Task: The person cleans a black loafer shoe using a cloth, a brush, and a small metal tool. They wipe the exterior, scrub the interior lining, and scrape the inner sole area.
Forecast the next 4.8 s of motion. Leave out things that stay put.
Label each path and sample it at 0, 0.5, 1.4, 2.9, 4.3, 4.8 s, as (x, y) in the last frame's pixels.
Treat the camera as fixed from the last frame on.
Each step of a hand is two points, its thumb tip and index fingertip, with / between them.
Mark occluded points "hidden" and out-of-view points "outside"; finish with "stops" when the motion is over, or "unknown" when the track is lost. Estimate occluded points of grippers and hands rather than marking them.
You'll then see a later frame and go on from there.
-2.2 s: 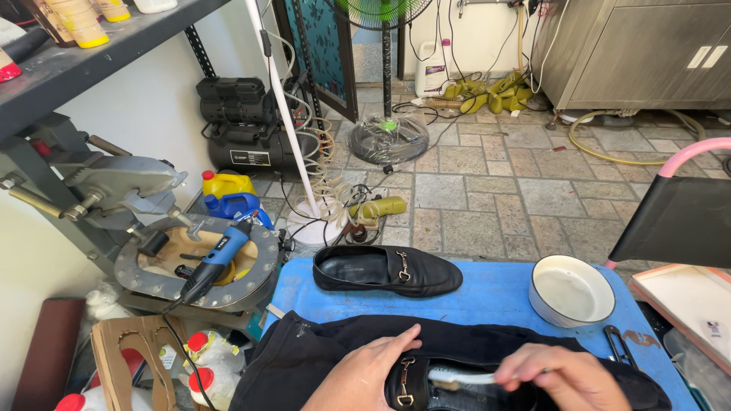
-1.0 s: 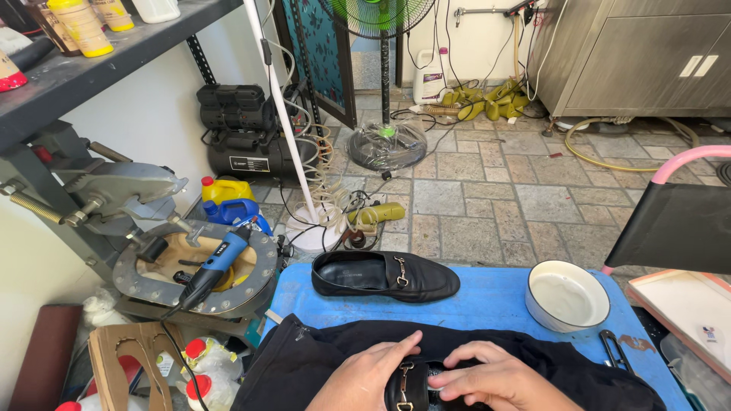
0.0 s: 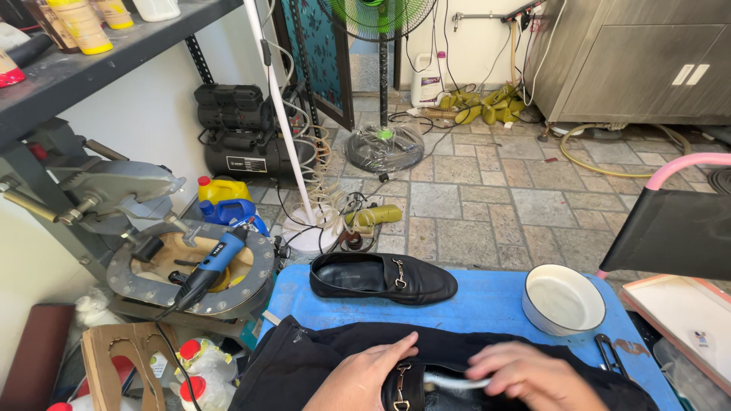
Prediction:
black loafer with gold buckle: (443, 392) (441, 386) hidden (454, 405) outside outside
white long-handled brush: (459, 382) (454, 388) hidden outside (450, 402) (445, 407)
left hand: (398, 403)/(412, 333) (403, 390)/(411, 330) (394, 368)/(411, 332) outside/(417, 342) outside/(422, 343) outside/(421, 344)
right hand: (512, 391)/(503, 392) (522, 382)/(509, 391) (504, 365)/(492, 372) (517, 381)/(508, 396) outside outside

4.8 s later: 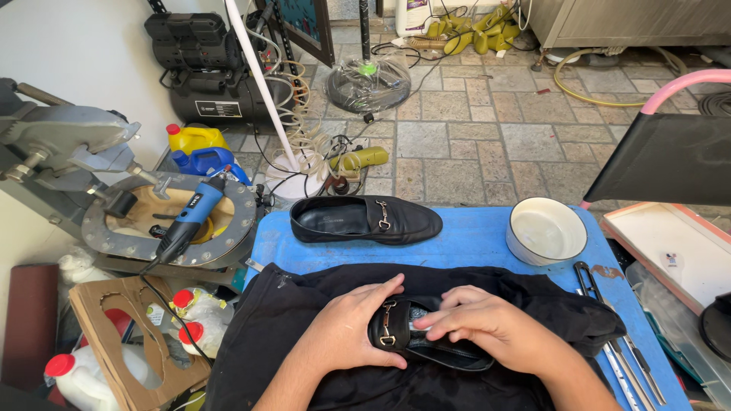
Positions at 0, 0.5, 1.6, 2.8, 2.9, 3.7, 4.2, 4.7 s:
black loafer with gold buckle: (423, 338) (425, 332) (428, 330) (438, 329) (438, 328) (421, 320) (419, 319) (395, 319)
white long-handled brush: (420, 325) (432, 320) (439, 308) (448, 409) (456, 409) (449, 401) stops
black cloth garment: (417, 382) (417, 382) (417, 382) (417, 382) (417, 382) (457, 356) (445, 363) (402, 358)
left hand: (402, 369)/(401, 272) (401, 368)/(400, 272) (403, 368)/(401, 272) (409, 363)/(410, 276) (410, 362)/(410, 275) (395, 357)/(395, 266) stops
right hand: (457, 335)/(437, 332) (476, 326)/(466, 328) (479, 318)/(459, 312) outside (526, 410)/(521, 398) (586, 355)/(591, 333) (611, 360)/(592, 322) (445, 317)/(439, 275)

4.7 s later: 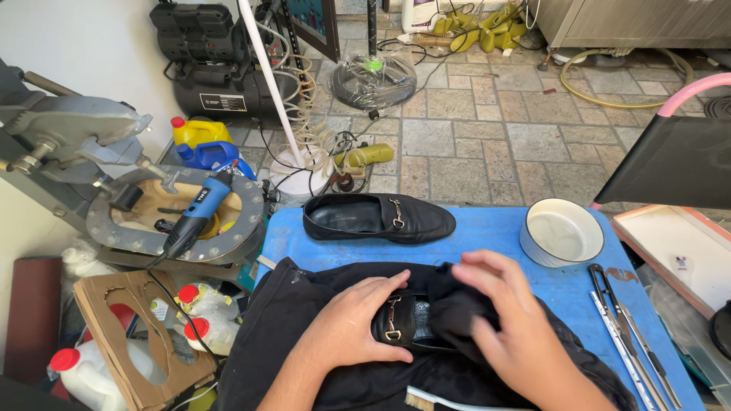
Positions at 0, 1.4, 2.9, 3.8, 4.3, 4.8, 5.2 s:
black loafer with gold buckle: (413, 321) (397, 318) (400, 317) (398, 318) (400, 319) stops
black cloth garment: (440, 363) (373, 377) (389, 372) (373, 375) (377, 374) (382, 375) (375, 378)
right hand: (467, 320)/(461, 277) (402, 379)/(400, 341) (439, 375)/(435, 317) (414, 388)/(400, 335) (440, 405)/(417, 340) (423, 410)/(404, 336) (406, 382)/(398, 342)

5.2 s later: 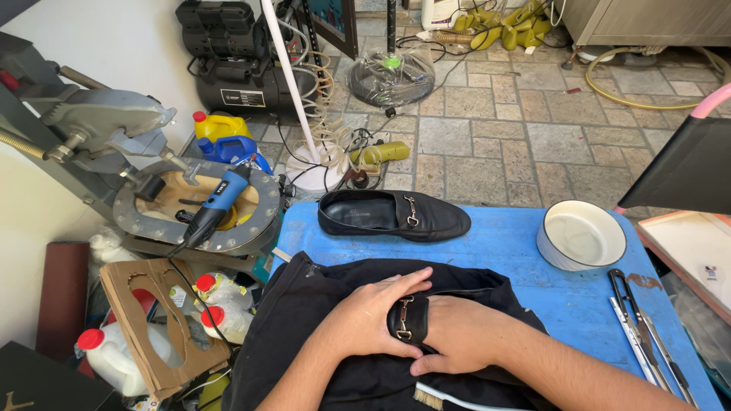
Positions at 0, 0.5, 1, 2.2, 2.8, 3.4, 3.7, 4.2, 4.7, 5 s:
black loafer with gold buckle: (413, 320) (414, 319) (414, 317) (456, 321) (474, 323) (425, 328) (436, 339) (405, 326) (459, 366) (457, 334)
white long-handled brush: (463, 403) (463, 403) (463, 403) (463, 403) (463, 403) (463, 403) (463, 403) (495, 391) (617, 307) (658, 295)
black cloth garment: (388, 372) (393, 371) (399, 370) (447, 370) (478, 375) (499, 354) (500, 293) stops
left hand: (418, 362)/(430, 267) (414, 361)/(425, 263) (413, 356)/(428, 264) (420, 358)/(431, 267) (434, 355)/(450, 277) (409, 371)/(393, 307) (417, 401)/(414, 363) (405, 385)/(382, 371) (435, 375)/(437, 348) (454, 365)/(447, 316)
right hand: (419, 377)/(412, 337) (433, 383)/(420, 349) (447, 387)/(421, 341) (579, 385)/(573, 367) (633, 342)/(647, 329) (690, 364)/(691, 363) (650, 361)/(657, 350) (546, 400)/(550, 387) (654, 331)/(656, 323) (678, 336)/(676, 335)

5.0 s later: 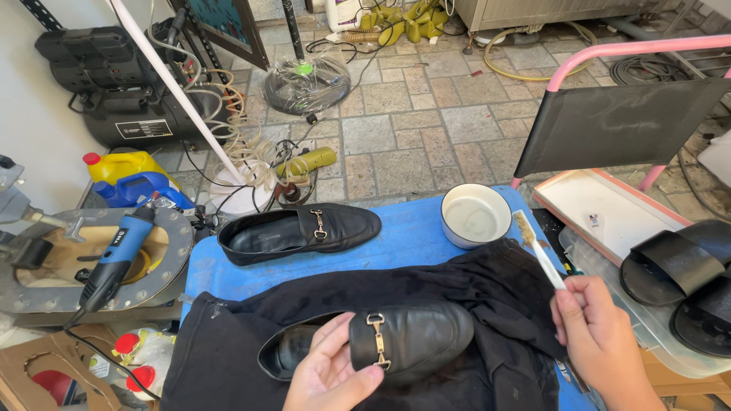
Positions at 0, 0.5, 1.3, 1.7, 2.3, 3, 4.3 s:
black loafer with gold buckle: (368, 341) (394, 340) (389, 345) (389, 343) (380, 344) (382, 345) (361, 347)
white long-handled brush: (544, 258) (536, 262) (516, 217) (517, 220) (516, 217) (523, 222) (352, 335)
left hand: (369, 373)/(364, 324) (359, 339)/(356, 287) (327, 316)/(329, 303) (318, 300)/(345, 301) (312, 309)/(324, 309) (299, 293)/(318, 289) (307, 306)/(327, 292)
right hand: (560, 293)/(560, 291) (548, 279)/(552, 274) (541, 219)/(535, 215) (548, 219)/(539, 218) (553, 220)/(541, 219) (558, 221)/(550, 217) (388, 343)/(373, 335)

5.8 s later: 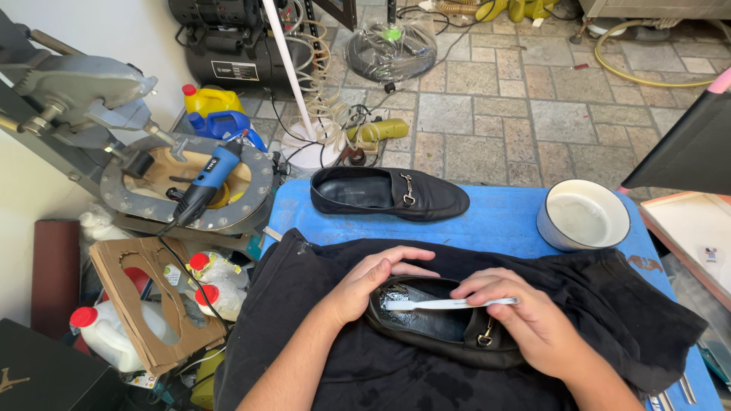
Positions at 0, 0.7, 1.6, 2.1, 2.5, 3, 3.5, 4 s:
black loafer with gold buckle: (448, 326) (449, 327) (455, 330) (467, 327) (473, 327) (468, 326) (471, 326) (454, 329)
white long-handled brush: (445, 304) (437, 310) (460, 308) (595, 248) (635, 241) (661, 242) (647, 237) (465, 313)
left hand: (385, 260)/(430, 257) (392, 264)/(431, 259) (392, 267)/(432, 261) (393, 266)/(432, 262) (399, 265)/(437, 262) (395, 262)/(433, 262) (394, 260)/(435, 260) (390, 258)/(432, 259)
right hand: (495, 306)/(479, 303) (481, 326)/(470, 317) (485, 311)/(473, 311) (676, 271)/(649, 265) (662, 243)/(645, 239) (701, 249)/(683, 247) (699, 256)/(676, 252) (509, 316)/(493, 315)

